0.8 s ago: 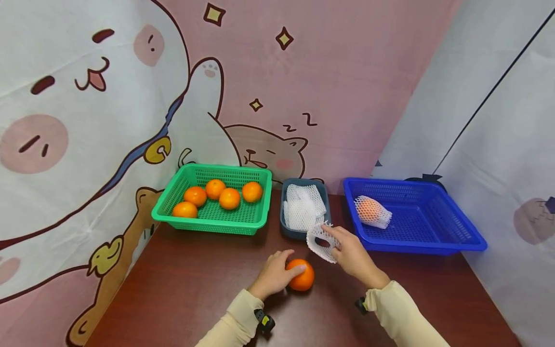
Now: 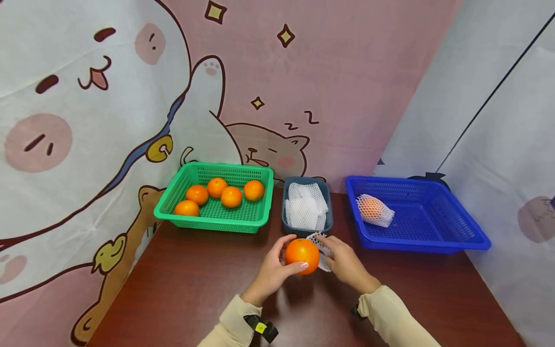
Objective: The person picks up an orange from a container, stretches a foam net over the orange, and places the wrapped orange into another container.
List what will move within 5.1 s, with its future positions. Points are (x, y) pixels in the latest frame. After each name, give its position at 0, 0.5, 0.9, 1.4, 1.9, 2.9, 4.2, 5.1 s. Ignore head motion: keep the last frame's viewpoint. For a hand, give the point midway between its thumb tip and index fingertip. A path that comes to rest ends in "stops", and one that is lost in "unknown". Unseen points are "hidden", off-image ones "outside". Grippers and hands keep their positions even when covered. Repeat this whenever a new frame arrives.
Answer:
orange: (302, 256) (303, 255) (300, 257) (295, 254) (296, 252) (295, 250) (293, 244) (306, 255)
white foam net: (322, 250) (318, 243) (317, 243) (311, 238) (308, 235) (295, 238) (294, 243) (305, 254)
left hand: (309, 251) (311, 250) (307, 256) (305, 255) (301, 247) (298, 244) (291, 244) (296, 250)
right hand: (327, 248) (317, 250) (317, 242) (314, 247) (318, 244) (318, 243) (311, 251) (309, 253)

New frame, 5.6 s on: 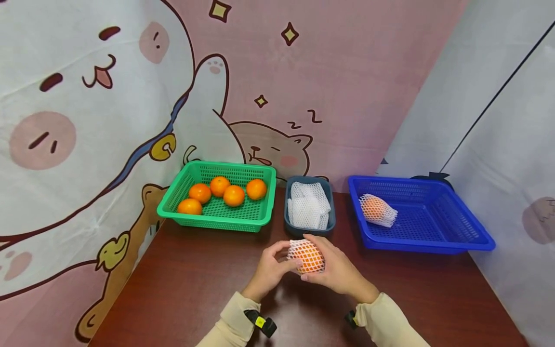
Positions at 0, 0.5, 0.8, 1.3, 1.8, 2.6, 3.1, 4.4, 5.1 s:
orange: (309, 258) (315, 258) (317, 261) (329, 251) (389, 203) (374, 223) stops
white foam net: (306, 256) (310, 257) (312, 259) (324, 250) (386, 202) (373, 223) (375, 225) (383, 225) (383, 225)
left hand: (306, 254) (274, 227) (265, 225) (264, 224) (263, 224) (263, 224) (263, 224) (258, 198) (267, 187)
right hand: (308, 256) (315, 257) (318, 260) (332, 249) (391, 204) (383, 225) (386, 216) (372, 234) (371, 234)

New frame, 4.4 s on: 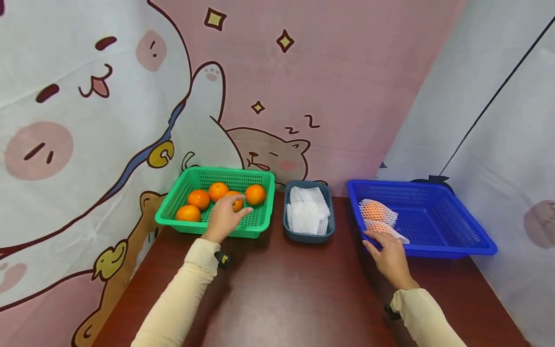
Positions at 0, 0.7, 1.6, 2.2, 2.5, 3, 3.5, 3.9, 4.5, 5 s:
orange: (255, 195) (256, 195) (261, 179) (303, 246) (304, 270) (298, 274) (296, 272) stops
left hand: (256, 203) (266, 192) (272, 178) (314, 243) (316, 264) (305, 266) (301, 263) (290, 249) (252, 228) (252, 227)
right hand: (372, 239) (371, 239) (370, 238) (370, 237) (370, 236) (370, 236) (370, 236) (371, 235) (370, 236) (332, 212)

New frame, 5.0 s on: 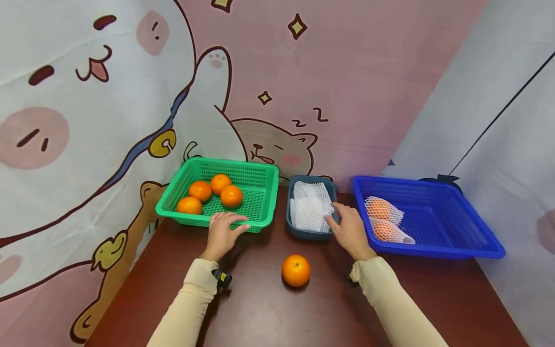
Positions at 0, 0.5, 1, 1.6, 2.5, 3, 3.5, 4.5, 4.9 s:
white foam net: (309, 213) (308, 213) (309, 222) (305, 239) (301, 247) (310, 246) (314, 251) (326, 252) (326, 254)
left hand: (255, 224) (255, 224) (255, 223) (301, 232) (310, 240) (306, 243) (311, 248) (308, 263) (312, 276)
right hand: (338, 211) (324, 216) (325, 226) (319, 242) (310, 243) (326, 242) (331, 244) (339, 247) (340, 248)

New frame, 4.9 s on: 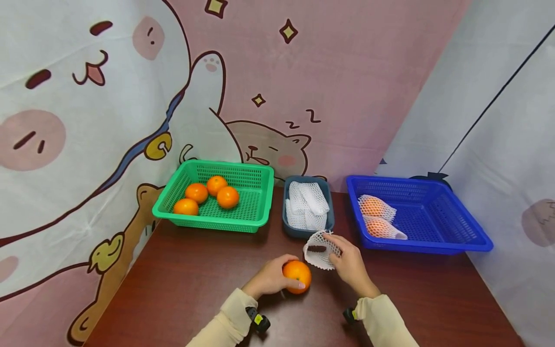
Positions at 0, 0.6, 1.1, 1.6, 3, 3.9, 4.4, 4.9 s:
orange: (297, 277) (306, 259) (304, 253) (300, 254) (294, 247) (291, 242) (292, 245) (294, 249)
white foam net: (321, 251) (324, 248) (320, 244) (316, 242) (305, 235) (297, 231) (294, 234) (296, 238)
left hand: (308, 273) (315, 256) (311, 248) (307, 254) (297, 238) (294, 237) (296, 240) (301, 246)
right hand: (334, 245) (330, 244) (322, 246) (319, 245) (313, 251) (311, 256) (313, 255) (313, 244)

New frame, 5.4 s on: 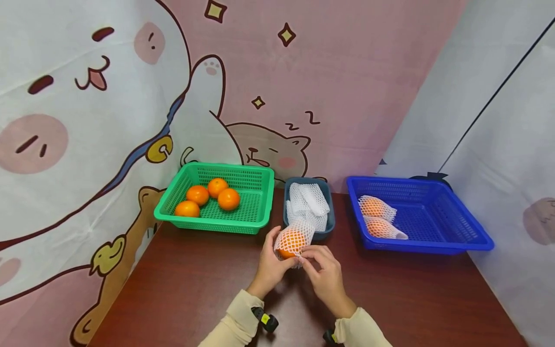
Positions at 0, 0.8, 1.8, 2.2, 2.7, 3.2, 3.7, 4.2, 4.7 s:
orange: (293, 243) (295, 242) (302, 258) (303, 258) (303, 256) (304, 262) (313, 263) (322, 257) (394, 207)
white foam net: (295, 239) (294, 241) (301, 260) (300, 258) (300, 256) (300, 262) (308, 263) (317, 255) (389, 205)
left hand: (297, 242) (293, 238) (301, 252) (297, 249) (303, 251) (301, 254) (262, 223) (259, 226) (258, 226)
right hand: (307, 257) (308, 260) (313, 244) (307, 254) (308, 253) (306, 261) (314, 262) (326, 253) (401, 205)

